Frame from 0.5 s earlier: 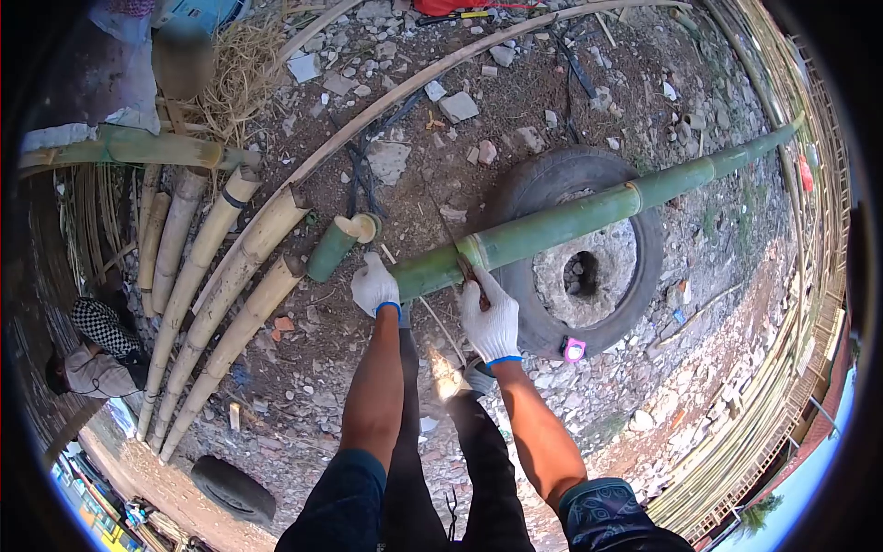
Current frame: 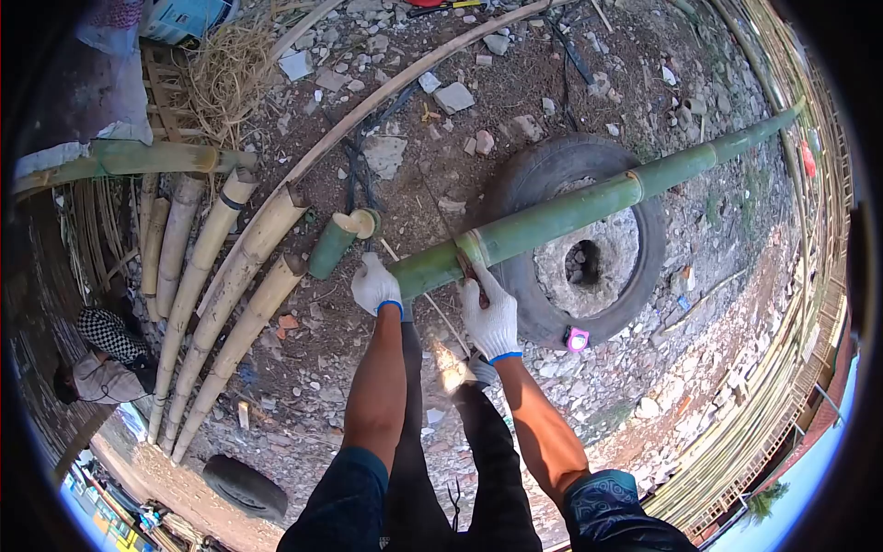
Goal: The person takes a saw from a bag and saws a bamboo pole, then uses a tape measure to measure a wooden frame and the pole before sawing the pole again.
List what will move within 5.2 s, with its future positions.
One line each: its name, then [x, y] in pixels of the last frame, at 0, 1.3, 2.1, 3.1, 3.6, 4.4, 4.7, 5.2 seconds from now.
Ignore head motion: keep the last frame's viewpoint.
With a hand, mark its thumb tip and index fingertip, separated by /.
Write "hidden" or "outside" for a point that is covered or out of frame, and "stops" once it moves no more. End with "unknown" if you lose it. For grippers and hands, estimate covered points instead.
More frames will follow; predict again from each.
hand saw with reddish-brown handle: [457, 250] [469, 283] [474, 295] [484, 329] [474, 308] [474, 295] [478, 309] [491, 335]
long green bamboo pole: [573, 211] [566, 214] [566, 220] [549, 245] [546, 243] [549, 222] [549, 250] [554, 244]
left hand: [365, 251]/[377, 268] [364, 249]/[375, 266] [366, 258]/[375, 268] [374, 263]/[376, 259] [372, 268]/[369, 258] [364, 266]/[369, 256] [377, 288]/[380, 280] [375, 288]/[378, 279]
right hand: [476, 290]/[482, 273] [485, 323]/[492, 302] [488, 330]/[494, 307] [495, 361]/[502, 345] [489, 339]/[493, 321] [480, 314]/[487, 296] [485, 332]/[494, 313] [503, 359]/[509, 340]

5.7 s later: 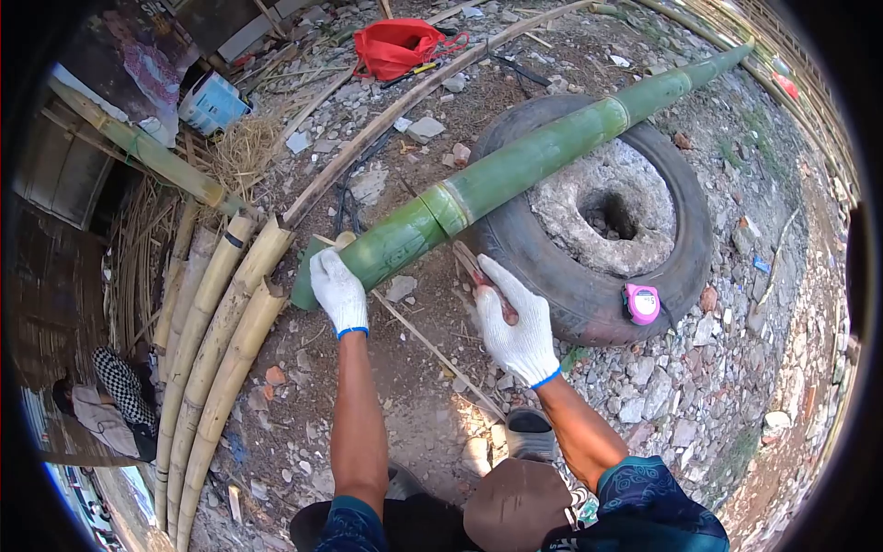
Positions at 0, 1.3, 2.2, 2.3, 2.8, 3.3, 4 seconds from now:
hand saw with reddish-brown handle: [459, 251] [504, 315] [504, 307] [501, 305] [491, 294] [469, 267] [483, 302]
long green bamboo pole: [535, 156] [540, 183] [545, 167] [542, 174] [538, 175] [542, 170] [546, 168]
left hand: [325, 251]/[335, 253] [338, 278]/[354, 276] [331, 266]/[346, 262] [334, 269]/[349, 265] [337, 275]/[352, 269] [345, 280]/[358, 271] [346, 262]/[358, 262]
right hand: [484, 292]/[490, 259] [532, 372]/[536, 341] [535, 357]/[534, 322] [531, 356]/[532, 320] [508, 330]/[511, 299] [488, 301]/[490, 268] [515, 367]/[519, 336]

